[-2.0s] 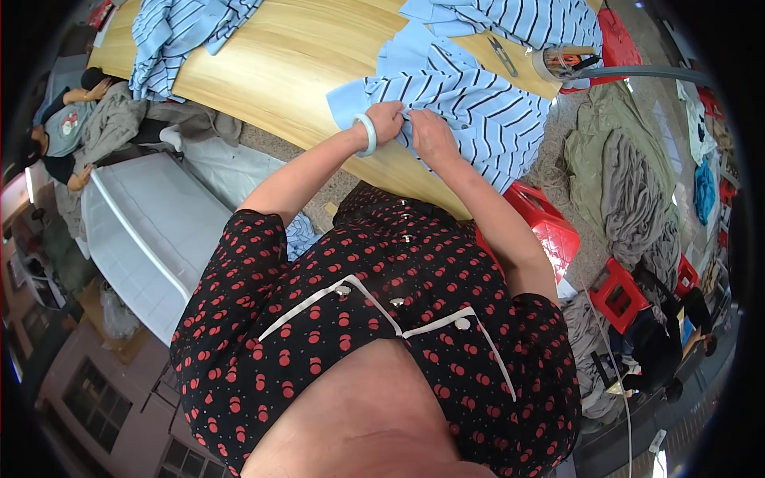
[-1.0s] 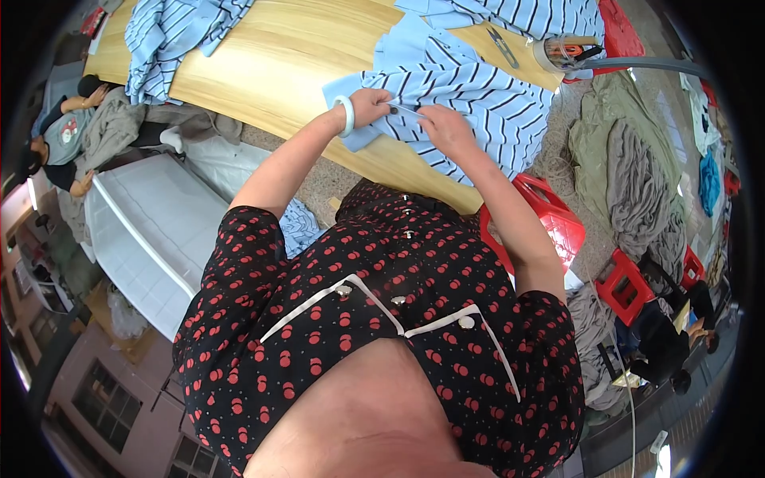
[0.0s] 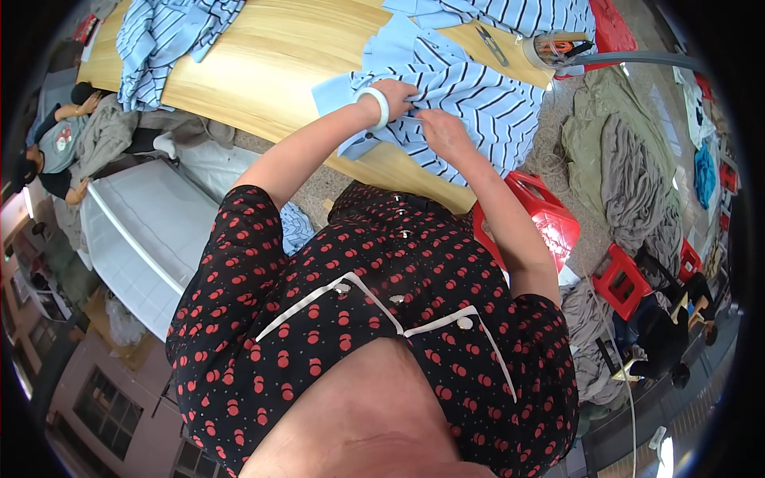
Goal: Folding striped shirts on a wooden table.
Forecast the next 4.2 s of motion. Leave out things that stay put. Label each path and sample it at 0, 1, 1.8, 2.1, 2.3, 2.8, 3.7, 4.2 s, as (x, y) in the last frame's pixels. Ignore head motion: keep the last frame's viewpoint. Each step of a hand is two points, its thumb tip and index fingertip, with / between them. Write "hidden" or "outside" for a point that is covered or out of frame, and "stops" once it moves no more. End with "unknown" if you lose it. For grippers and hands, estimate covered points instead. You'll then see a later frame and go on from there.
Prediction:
left hand: (414, 108)/(410, 97) (420, 103)/(411, 108) (417, 108)/(411, 108) (409, 111)/(408, 108) (398, 118)/(400, 118) (420, 122)/(408, 112) (431, 109)/(425, 110) (429, 127)/(419, 123)
right hand: (427, 122)/(422, 118) (428, 110)/(428, 105) (432, 109)/(430, 106) (428, 115)/(425, 109) (426, 120)/(425, 114) (439, 136)/(438, 129) (438, 128)/(438, 126) (443, 128)/(441, 124)

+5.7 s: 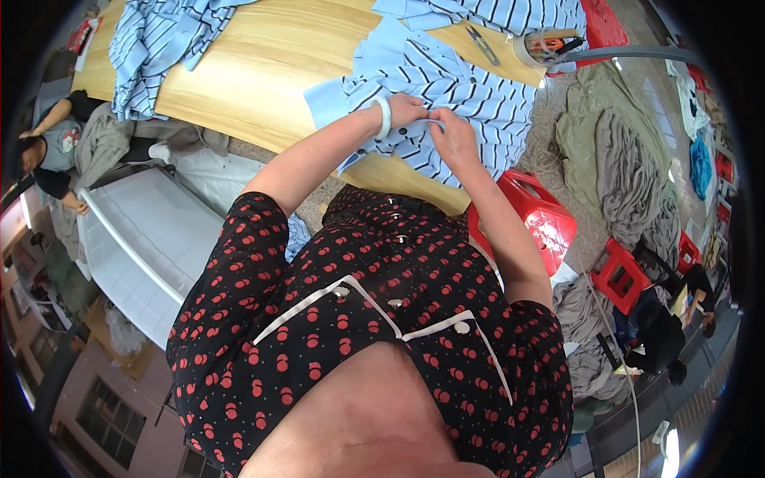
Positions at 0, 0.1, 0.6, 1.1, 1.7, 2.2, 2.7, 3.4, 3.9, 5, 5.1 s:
light blue striped shirt: (435, 119) (434, 119) (435, 120) (435, 121) (434, 125) (435, 130) (438, 130) (438, 131) (439, 134) stops
left hand: (426, 115)/(421, 120) (427, 115)/(421, 121) (428, 126)/(419, 122) (424, 119)/(420, 119) (427, 119)/(424, 116) (440, 113)/(432, 112) (449, 124)/(455, 121) (451, 118)/(450, 116) (456, 124)/(457, 117) (452, 129)/(449, 123) (453, 127)/(449, 121)
right hand: (433, 126)/(434, 119) (433, 125)/(436, 118) (438, 125)/(438, 124) (441, 121)/(439, 122) (445, 120)/(446, 117) (464, 128)/(460, 126) (469, 121)/(464, 117) (469, 121)/(465, 115) (470, 124)/(465, 120) stops

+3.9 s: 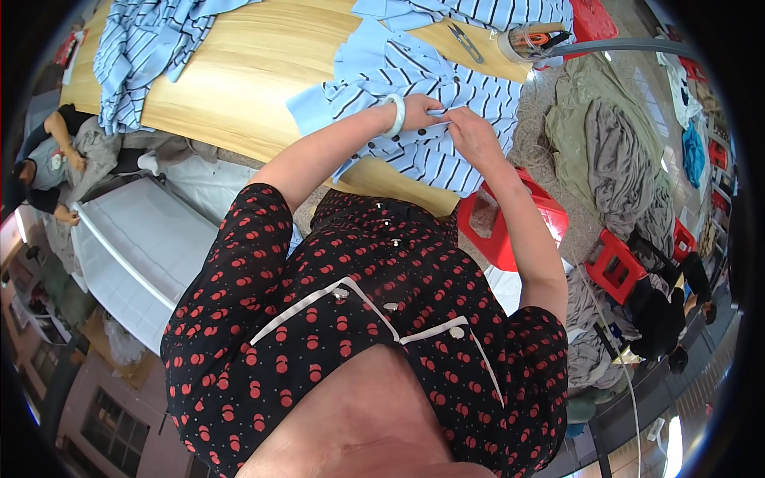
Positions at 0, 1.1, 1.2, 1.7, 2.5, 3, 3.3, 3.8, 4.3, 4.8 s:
light blue striped shirt: (423, 136) (425, 139) (425, 139) (425, 141) (426, 143) (431, 143) (439, 148) (419, 215) (320, 366) (312, 347)
left hand: (441, 124)/(441, 117) (437, 130)/(434, 124) (437, 128)/(434, 122) (431, 120)/(431, 118) (437, 120)/(434, 119) (440, 121)/(435, 121) (449, 132)/(443, 125) (423, 209)/(432, 194) (314, 398)/(308, 392) (311, 325)/(317, 313)
right hand: (454, 124)/(449, 121) (450, 126)/(446, 122) (450, 126)/(446, 121) (448, 125)/(444, 117) (453, 122)/(449, 111) (456, 118)/(451, 105) (474, 135)/(470, 118) (454, 265)/(444, 254) (381, 237)/(366, 232) (407, 180)/(401, 175)

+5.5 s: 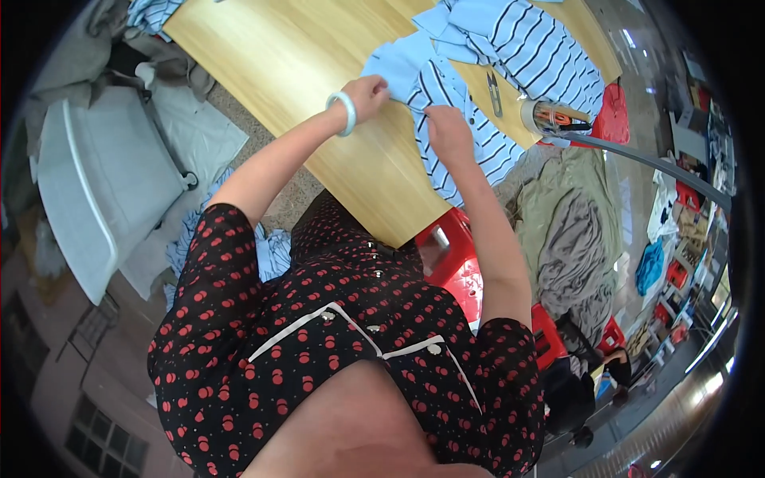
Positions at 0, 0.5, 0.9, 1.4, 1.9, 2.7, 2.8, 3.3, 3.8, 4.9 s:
light blue striped shirt: (457, 125) (461, 131) (459, 135) (442, 99) (427, 135) (418, 136) (419, 134) (419, 139) (391, 143) (405, 124)
left hand: (388, 94)/(383, 88) (438, 67)/(447, 62) (426, 63)/(429, 59) outside (341, 134)/(334, 118) (311, 126)/(308, 129) (315, 106)/(317, 113) (341, 62)/(340, 75) (307, 52)/(308, 65) (347, 74)/(357, 84)
right hand: (434, 121)/(431, 114) (413, 118)/(411, 113) (421, 111)/(417, 105) (397, 83)/(396, 73) (354, 122)/(357, 119) (328, 135)/(328, 124) (329, 138)/(328, 131) (327, 141)/(325, 139) (298, 112)/(299, 109) (350, 121)/(346, 112)

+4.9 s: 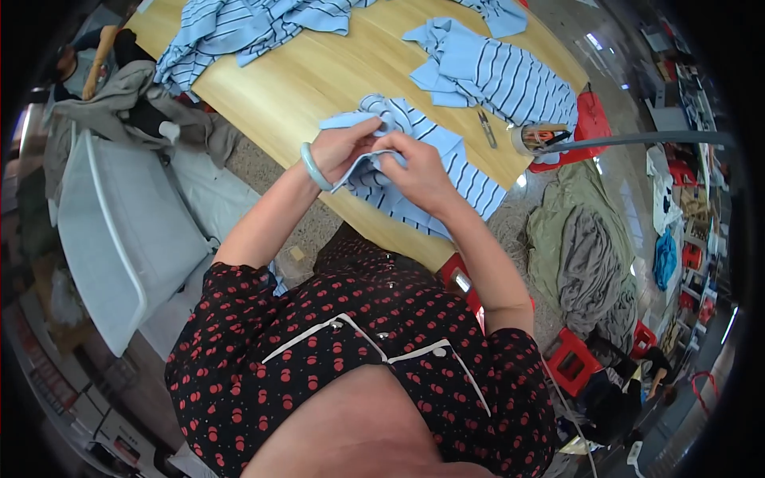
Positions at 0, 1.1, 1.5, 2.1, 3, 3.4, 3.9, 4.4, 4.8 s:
light blue striped shirt: (421, 165) (420, 166) (418, 167) (420, 168) (409, 166) (388, 165) (389, 171) (394, 164) (390, 164)
left hand: (375, 125)/(383, 132) (370, 151)/(370, 144) (368, 163)/(366, 158) (361, 169)/(353, 174) (340, 155)/(341, 162) (286, 148)/(288, 155) (269, 154)/(273, 157) (327, 173)/(330, 179) (326, 182)/(327, 189)
right hand: (386, 160)/(381, 153) (378, 158)/(376, 148) (377, 167)/(375, 162) (369, 170)/(369, 169) (361, 168)/(362, 158) (403, 182)/(409, 153) (452, 140)/(446, 125) (385, 171)/(376, 157) (364, 178)/(362, 171)

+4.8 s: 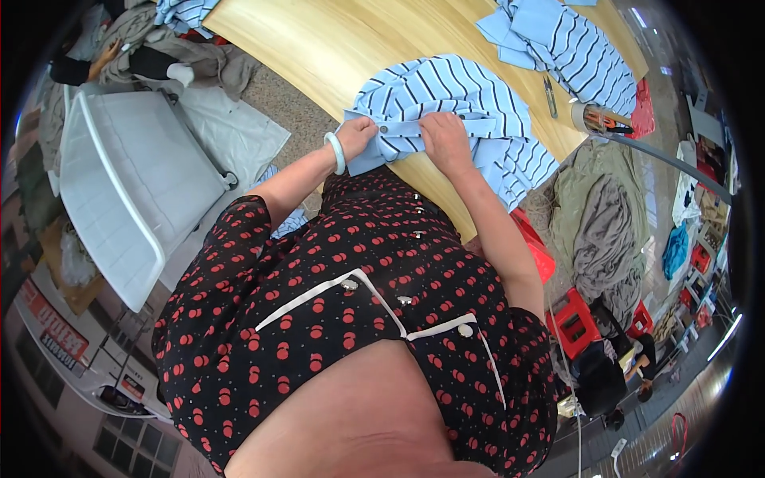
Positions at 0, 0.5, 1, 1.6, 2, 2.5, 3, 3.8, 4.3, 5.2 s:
light blue striped shirt: (452, 119) (458, 124) (455, 118) (468, 113) (469, 118) (460, 113) (457, 118) (464, 120) stops
left hand: (376, 129)/(376, 136) (372, 115)/(366, 117) (411, 132)/(407, 122) (415, 116)/(407, 116) (414, 117)/(407, 120) (426, 124)/(415, 125) (414, 124)/(407, 125) (408, 121)/(407, 124) (424, 116)/(411, 112) (434, 112)/(421, 109)
right hand: (423, 132)/(421, 123) (421, 137)/(421, 130) (415, 140)/(418, 140) (422, 125)/(420, 120) (422, 126)/(422, 119) (427, 122)/(424, 117) (424, 126)/(422, 120) (421, 123)/(421, 117) (434, 129)/(434, 125) (438, 129)/(437, 121)

